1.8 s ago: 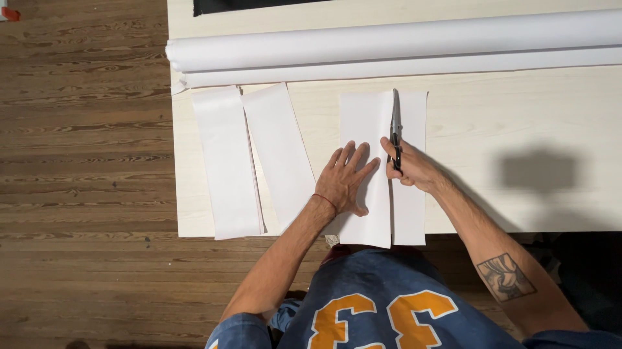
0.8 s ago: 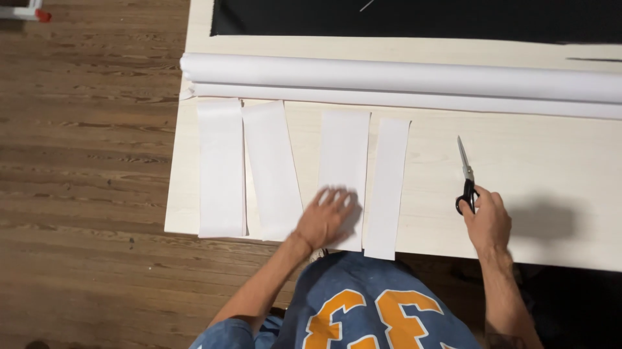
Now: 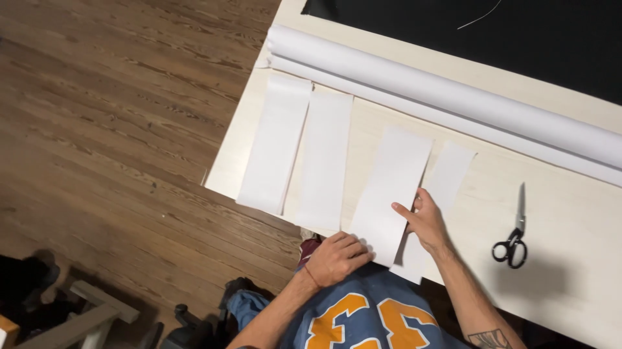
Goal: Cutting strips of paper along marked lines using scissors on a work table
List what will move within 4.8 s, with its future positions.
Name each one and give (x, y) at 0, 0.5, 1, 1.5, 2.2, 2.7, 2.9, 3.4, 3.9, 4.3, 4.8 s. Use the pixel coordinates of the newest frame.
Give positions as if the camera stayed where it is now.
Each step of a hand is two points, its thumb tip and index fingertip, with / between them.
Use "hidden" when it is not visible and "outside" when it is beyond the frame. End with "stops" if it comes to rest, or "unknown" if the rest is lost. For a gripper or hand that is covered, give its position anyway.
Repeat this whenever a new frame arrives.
stack of white paper strips: (392, 194) (394, 187) (387, 172) (352, 175) stops
white paper strip: (326, 160) (317, 157) (354, 163) (370, 182) (354, 170) hidden hidden hidden hidden hidden hidden
white paper strip: (274, 143) (274, 143) (274, 143) (274, 143) (283, 162) (350, 173) (350, 173) hidden hidden hidden hidden
white paper strip: hidden hidden hidden hidden hidden (275, 149) (277, 153) (349, 175) (349, 171) hidden hidden
white paper strip: hidden hidden hidden hidden hidden hidden hidden (277, 148) (277, 160) (344, 176) (345, 174)
left hand: (371, 260)/(371, 256) (317, 231)/(332, 210) (344, 233)/(365, 217) (306, 228)/(314, 191) (288, 225)/(299, 216) (269, 210)/(274, 207) (282, 217)/(286, 213) (278, 214)/(282, 202) (284, 222)/(288, 221) (286, 218)/(285, 204) (282, 218)/(283, 218)
right hand: (395, 205)/(407, 191) (412, 194)/(424, 187) (398, 185)/(399, 179) (385, 186)/(402, 177) (323, 181)/(330, 178) (366, 183)/(384, 173) (333, 182)/(342, 184) (358, 189)/(375, 167) (319, 182)/(320, 191) (360, 182)/(373, 163) (317, 183)/(321, 189)

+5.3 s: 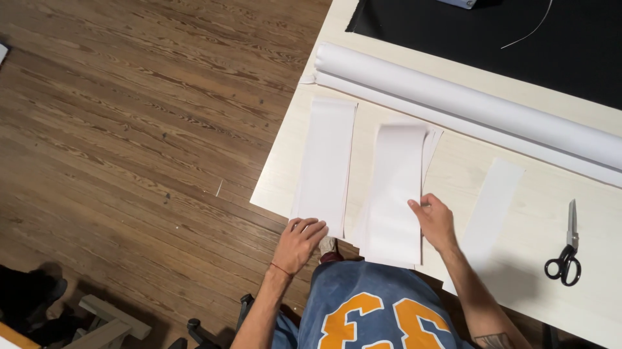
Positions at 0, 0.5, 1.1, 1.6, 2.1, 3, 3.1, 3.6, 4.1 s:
white paper strip: (325, 167) (335, 180) (393, 192) hidden hidden hidden hidden hidden hidden
white paper strip: hidden hidden (329, 168) (381, 186) (393, 194) hidden hidden hidden hidden
white paper strip: hidden hidden hidden (322, 164) (326, 170) (392, 194) stops
left hand: (324, 237)/(327, 231) (346, 242)/(347, 242) (325, 230)/(330, 226) (355, 248)/(348, 225) (324, 232)/(322, 231) (315, 228)/(317, 223) (305, 222)/(307, 214) (321, 233)/(326, 218) (319, 232)/(324, 225)
right hand: (413, 202)/(419, 205) (367, 195)/(366, 203) (406, 199)/(429, 186) (394, 187)/(394, 178) (400, 197)/(412, 195) (407, 202)/(428, 187) (406, 203)/(427, 190) (398, 213)/(411, 197) (381, 219)/(383, 215)

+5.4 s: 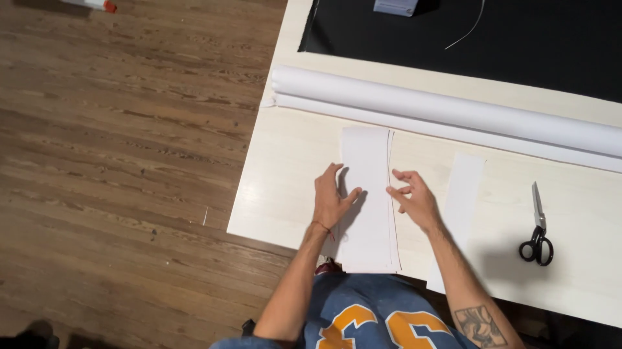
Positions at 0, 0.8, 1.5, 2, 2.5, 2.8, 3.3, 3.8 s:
stack of white paper strips: (367, 199) (360, 188) (312, 198) (313, 186) (313, 186) (313, 186) hidden hidden
left hand: (362, 191)/(343, 165) (354, 175)/(343, 162) (278, 195)/(267, 190) (260, 176)/(243, 161) (393, 217)/(383, 208) (532, 248)/(533, 242) outside outside
right hand: (387, 190)/(394, 178) (364, 187)/(380, 172) (363, 216)/(355, 193) (377, 224)/(382, 199) outside/(621, 346) outside outside outside

